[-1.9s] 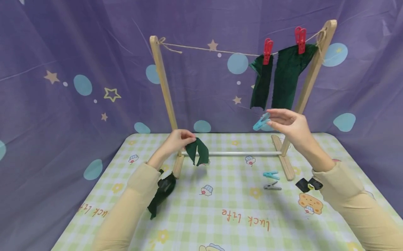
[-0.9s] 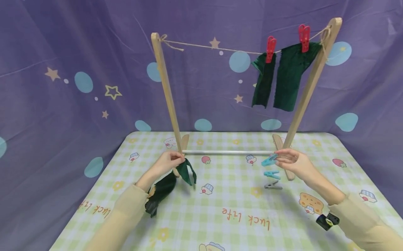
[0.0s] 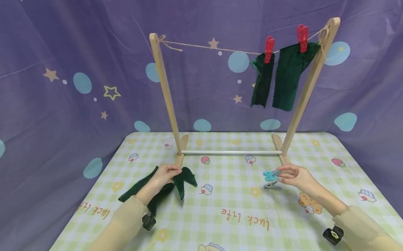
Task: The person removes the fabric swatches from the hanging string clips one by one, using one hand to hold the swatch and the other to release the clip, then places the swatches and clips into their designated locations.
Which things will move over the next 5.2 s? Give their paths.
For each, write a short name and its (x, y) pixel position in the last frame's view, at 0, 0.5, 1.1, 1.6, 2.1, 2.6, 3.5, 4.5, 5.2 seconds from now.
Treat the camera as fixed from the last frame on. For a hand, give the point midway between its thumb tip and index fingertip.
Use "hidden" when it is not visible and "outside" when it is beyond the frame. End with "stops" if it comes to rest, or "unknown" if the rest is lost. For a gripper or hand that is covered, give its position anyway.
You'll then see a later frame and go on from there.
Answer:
dark green fabric swatch: (183, 178) (177, 184) (179, 188) (176, 193) (181, 202) stops
light blue clothespin: (272, 176) (273, 185) (276, 193) (276, 197) stops
left hand: (176, 170) (169, 185) (166, 197) (166, 202) (168, 187) (181, 168) (211, 133) (239, 104) (247, 98)
right hand: (273, 174) (275, 182) (277, 190) (277, 195) (279, 180) (278, 156) (281, 114) (280, 57) (272, 41)

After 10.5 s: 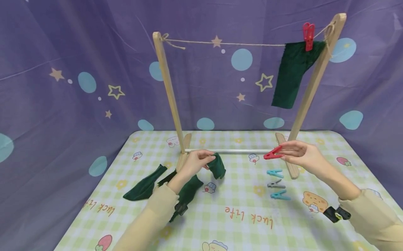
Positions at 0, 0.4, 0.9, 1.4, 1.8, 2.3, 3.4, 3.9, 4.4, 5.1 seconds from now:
dark green fabric swatch: (217, 166) (214, 175) (208, 182) (205, 189) (203, 193) (200, 197) stops
red clothespin: (274, 153) (273, 165) (274, 182) (277, 195) (279, 203) (280, 205) stops
left hand: (211, 156) (208, 164) (202, 175) (197, 188) (192, 197) (188, 203) (193, 180) (208, 156) (221, 135) (241, 114)
right hand: (276, 152) (276, 164) (277, 180) (278, 193) (280, 201) (281, 204) (290, 171) (295, 142) (300, 107) (306, 68)

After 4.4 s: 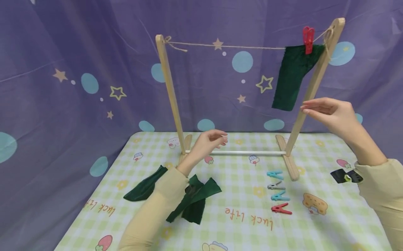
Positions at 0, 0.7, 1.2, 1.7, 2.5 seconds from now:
left hand: (222, 136) (241, 115) (252, 105) (259, 102) (269, 101)
right hand: (300, 109) (306, 71) (312, 51) (316, 35) (306, 34)

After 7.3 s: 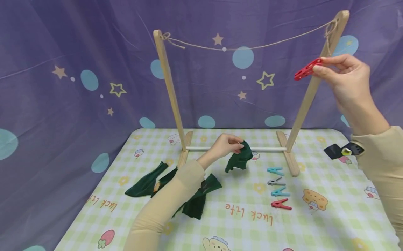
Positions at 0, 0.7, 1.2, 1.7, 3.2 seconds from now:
wide dark green fabric swatch: (240, 158) (239, 162) (235, 176) (230, 185) hidden
red clothespin: (308, 69) (286, 131) (282, 156) (280, 180) hidden
left hand: (239, 144) (236, 151) (227, 172) (220, 192) unknown
right hand: (314, 64) (286, 127) (282, 152) (282, 177) unknown

